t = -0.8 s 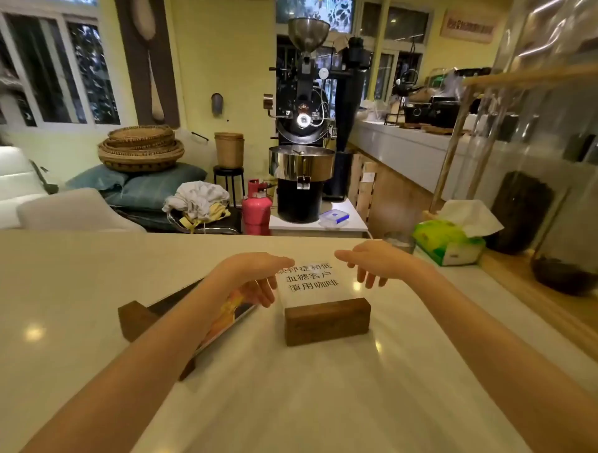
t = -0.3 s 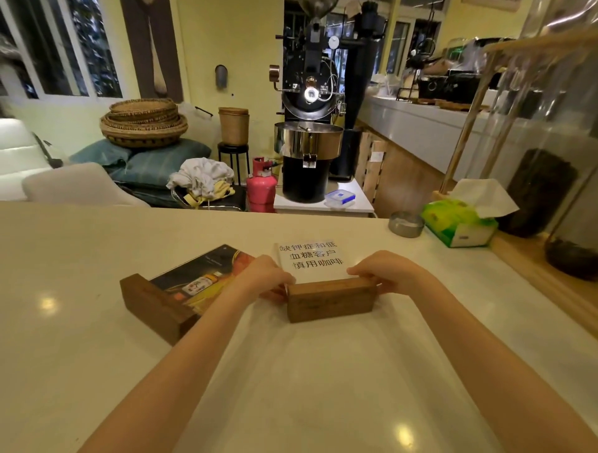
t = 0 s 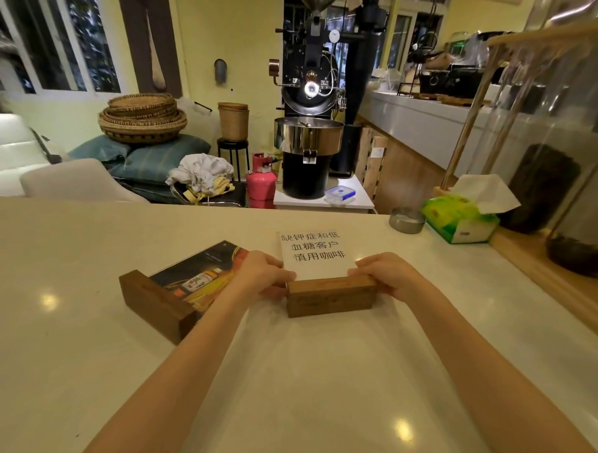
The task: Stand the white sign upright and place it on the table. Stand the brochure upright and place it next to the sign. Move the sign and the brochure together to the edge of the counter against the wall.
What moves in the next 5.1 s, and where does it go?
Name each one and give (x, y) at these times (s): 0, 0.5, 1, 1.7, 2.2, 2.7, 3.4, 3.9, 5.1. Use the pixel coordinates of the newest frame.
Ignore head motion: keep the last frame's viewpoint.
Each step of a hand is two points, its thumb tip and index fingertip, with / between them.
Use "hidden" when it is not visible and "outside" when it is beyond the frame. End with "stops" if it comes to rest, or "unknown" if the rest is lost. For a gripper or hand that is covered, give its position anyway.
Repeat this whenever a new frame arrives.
white text sign with wooden base: (323, 273) (323, 238) (327, 240) (327, 241) (327, 241) (327, 241) (327, 241) (327, 241) (450, 253)
black and orange brochure with wooden base: (185, 288) (185, 288) (185, 288) (185, 288) (181, 288) (189, 255) (199, 250) (207, 250) (363, 227)
left hand: (298, 278)/(285, 269) (294, 258)/(285, 241) (292, 263)/(284, 249) (234, 261)/(234, 254) (173, 271)/(173, 268) (184, 258)/(187, 243) (205, 260)/(197, 237) (226, 284)/(196, 221) (354, 265)/(325, 198)
right hand: (347, 272)/(350, 269) (348, 254)/(354, 238) (348, 257)/(352, 243) (295, 268)/(300, 273) (212, 298)/(217, 298) (227, 272)/(237, 259) (246, 278)/(256, 257) (356, 263)/(364, 254) (477, 282)/(470, 255)

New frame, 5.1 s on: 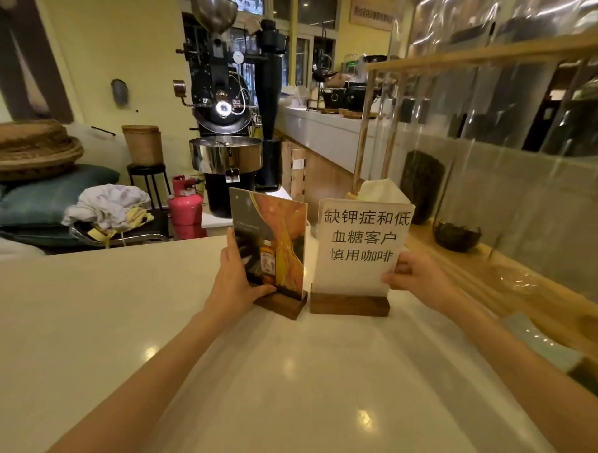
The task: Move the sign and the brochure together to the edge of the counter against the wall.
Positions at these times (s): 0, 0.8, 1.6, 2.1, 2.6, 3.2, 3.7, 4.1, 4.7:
white text sign with wooden base: (359, 257) (457, 254) (477, 254) (474, 258) (474, 258) (474, 258) (474, 258) (479, 254) (479, 255)
black and orange brochure with wooden base: (271, 252) (375, 228) (417, 222) (418, 220) (416, 217) (420, 214) (422, 213) stops
left hand: (279, 284)/(240, 224) (373, 257)/(345, 201) (409, 249)/(392, 196) (410, 252)/(398, 223) (405, 260)/(404, 249) (413, 261)/(413, 253) (415, 262)/(414, 254) (420, 263)/(426, 261) (431, 276)/(437, 262)
right hand: (384, 278)/(375, 255) (481, 280)/(478, 267) (496, 279)/(501, 264) (506, 192)/(517, 172) (440, 187)/(445, 193) (438, 184)/(441, 186) (442, 181)/(443, 188) (471, 194)/(475, 194) (480, 201)/(480, 200)

